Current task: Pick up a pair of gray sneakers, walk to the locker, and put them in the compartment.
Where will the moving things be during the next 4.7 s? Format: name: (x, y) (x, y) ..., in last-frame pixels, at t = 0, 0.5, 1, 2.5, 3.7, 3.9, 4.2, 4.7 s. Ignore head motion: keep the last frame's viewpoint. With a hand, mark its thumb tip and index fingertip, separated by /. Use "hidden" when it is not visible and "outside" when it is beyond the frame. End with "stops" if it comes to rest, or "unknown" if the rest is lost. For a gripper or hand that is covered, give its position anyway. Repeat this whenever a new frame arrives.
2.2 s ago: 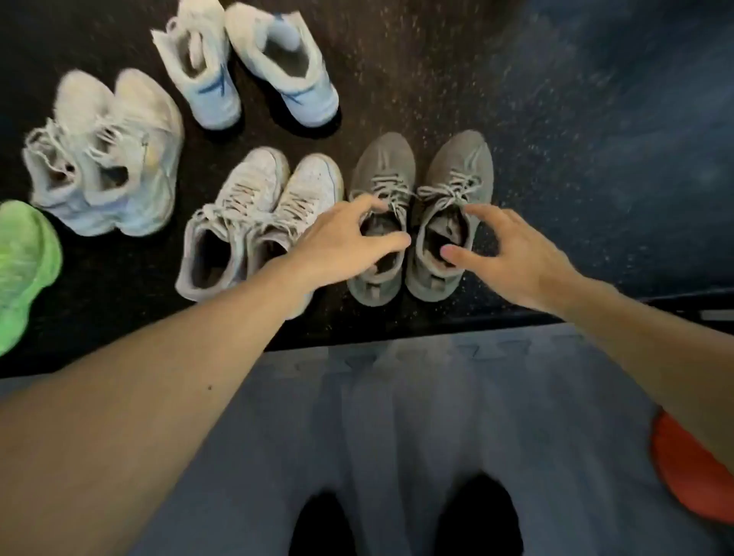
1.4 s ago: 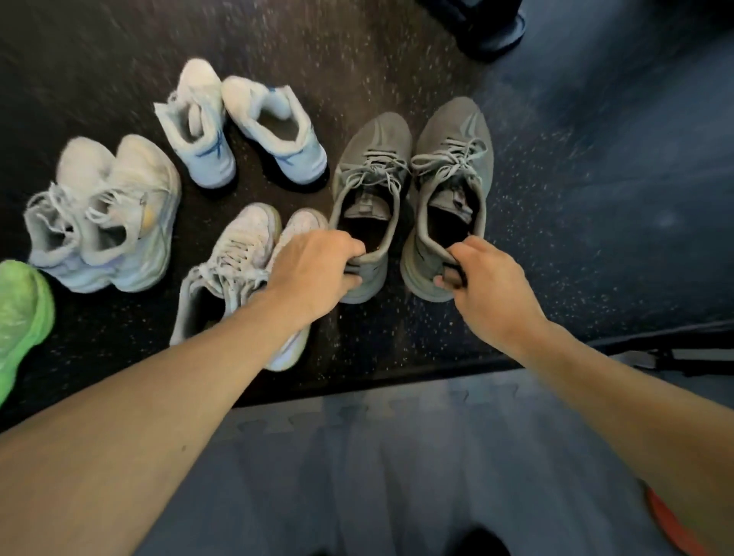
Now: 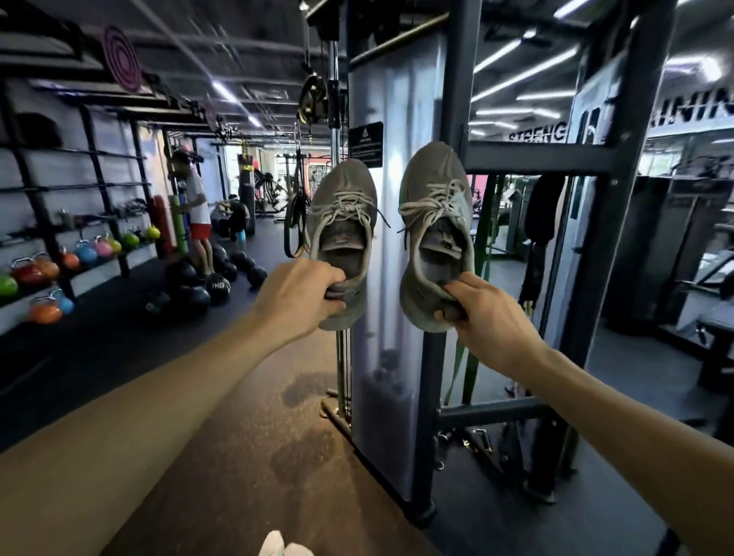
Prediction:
gray sneaker: (437, 234) (569, 220) hidden hidden hidden hidden hidden hidden
left hand: (345, 305)/(329, 299) (350, 391)/(310, 411) unknown
right hand: (452, 306)/(446, 302) (617, 396)/(592, 377) unknown

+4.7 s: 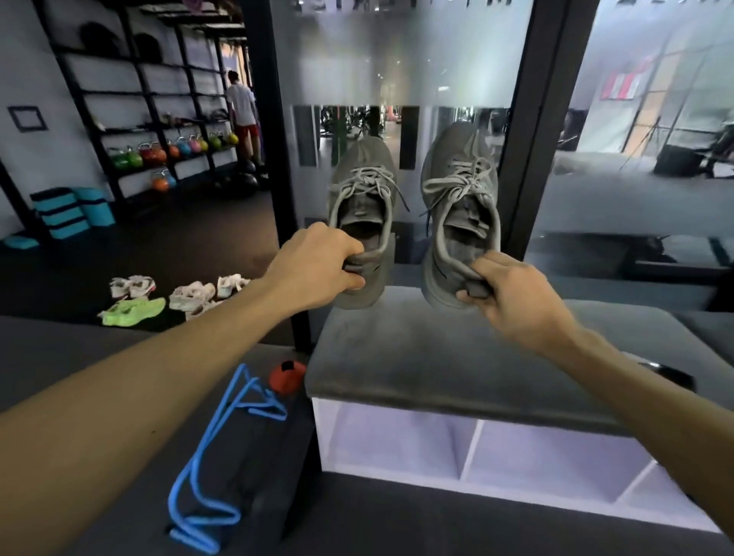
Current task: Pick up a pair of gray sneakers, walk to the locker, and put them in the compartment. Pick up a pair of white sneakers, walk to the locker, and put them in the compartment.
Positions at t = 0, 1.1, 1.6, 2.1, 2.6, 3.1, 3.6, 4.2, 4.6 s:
gray sneaker: (364, 218) (338, 514) (347, 439) (356, 418) (356, 420) (354, 422) (354, 422) (354, 422) hidden
gray sneaker: (462, 213) (373, 502) (376, 438) (378, 421) (376, 421) (377, 425) (377, 425) (377, 425) hidden
left hand: (364, 290)/(349, 285) (344, 517)/(332, 518) (353, 449)/(348, 447) (358, 434)/(356, 429) (356, 436)/(353, 431) (368, 432)/(362, 412) (368, 430)/(358, 403) (366, 211)/(352, 188) outside
right hand: (463, 300)/(469, 296) (393, 529)/(388, 523) (386, 458)/(388, 455) (385, 440)/(384, 437) (383, 438)/(383, 434) (376, 436)/(382, 415) (373, 431)/(382, 406) (396, 225)/(404, 199) outside

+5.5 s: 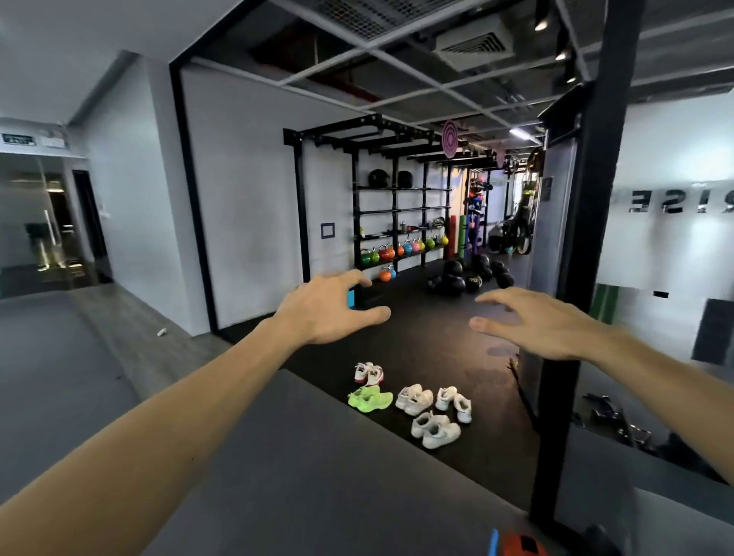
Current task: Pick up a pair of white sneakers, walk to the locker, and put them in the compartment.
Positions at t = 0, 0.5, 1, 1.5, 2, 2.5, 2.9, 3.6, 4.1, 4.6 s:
white low-top sneaker: (428, 424) (428, 424) (428, 424) (428, 424) (428, 424) (428, 424) (428, 424) (431, 422) (430, 406) (445, 356)
white low-top sneaker: (442, 434) (442, 434) (442, 434) (442, 434) (442, 434) (442, 434) (442, 434) (443, 434) (446, 417) (464, 364)
left hand: (389, 308)/(371, 284) (363, 269)/(358, 261) (381, 252)/(380, 248) (411, 245)/(412, 242) (432, 268)/(433, 266) (437, 334)/(441, 333) (431, 392)/(433, 391) (414, 426)/(415, 425) (419, 407)/(420, 405) (434, 359)/(434, 358)
right hand: (473, 321)/(472, 295) (410, 263)/(416, 253) (408, 257)/(417, 254) (433, 251)/(441, 249) (447, 267)/(454, 268) (448, 332)/(454, 332) (437, 393)/(443, 394) (422, 434)/(426, 436) (430, 416)/(433, 417) (445, 366)/(446, 366)

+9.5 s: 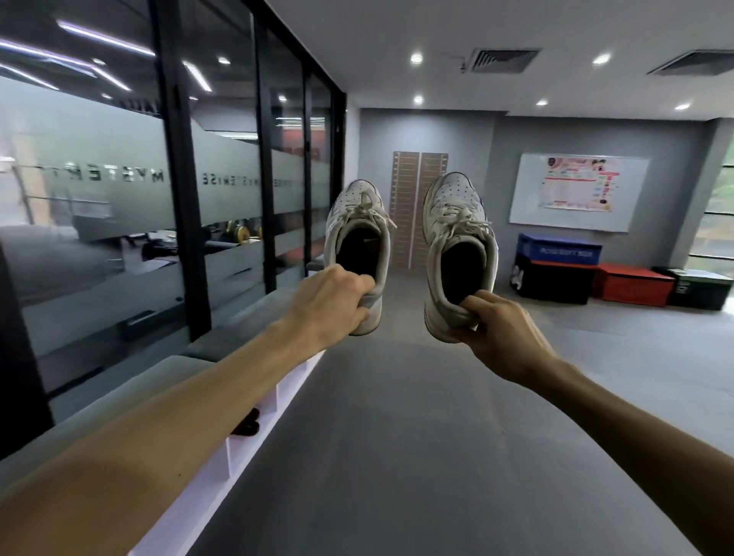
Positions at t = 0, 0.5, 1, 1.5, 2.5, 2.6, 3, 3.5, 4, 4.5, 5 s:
white low-top sneaker: (358, 249) (252, 225) (169, 249) (65, 330) outside outside outside outside outside outside outside
white low-top sneaker: (460, 252) (318, 231) (221, 242) (124, 310) (173, 534) (173, 552) outside outside outside outside outside
left hand: (365, 306)/(355, 301) (261, 267)/(256, 263) (174, 290)/(168, 288) (84, 372)/(75, 370) outside outside outside outside outside outside outside
right hand: (452, 328)/(460, 325) (324, 280)/(332, 277) (231, 288)/(237, 283) (147, 357)/(155, 348) outside/(202, 552) outside outside outside outside outside outside

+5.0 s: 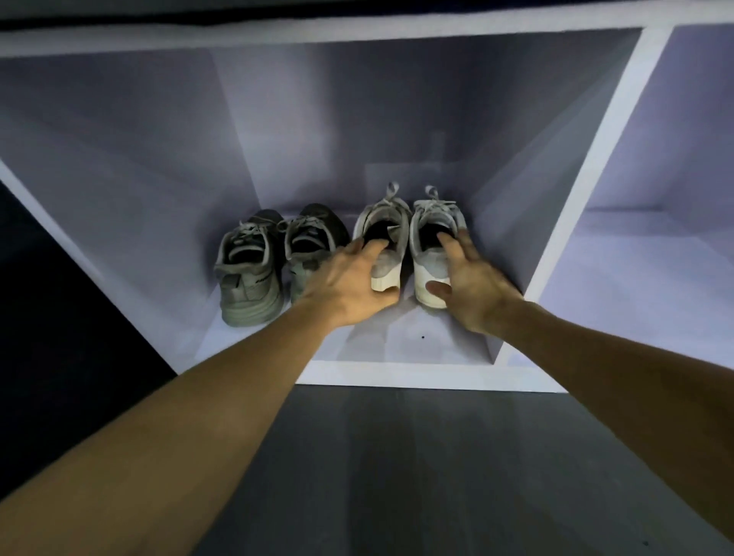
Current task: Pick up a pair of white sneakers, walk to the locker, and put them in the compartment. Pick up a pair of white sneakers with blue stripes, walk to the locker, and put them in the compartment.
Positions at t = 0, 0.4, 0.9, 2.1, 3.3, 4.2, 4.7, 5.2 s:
left hand: (402, 294)/(387, 240) (434, 286)/(409, 210) unknown
right hand: (426, 283)/(435, 233) (437, 298)/(456, 240) unknown

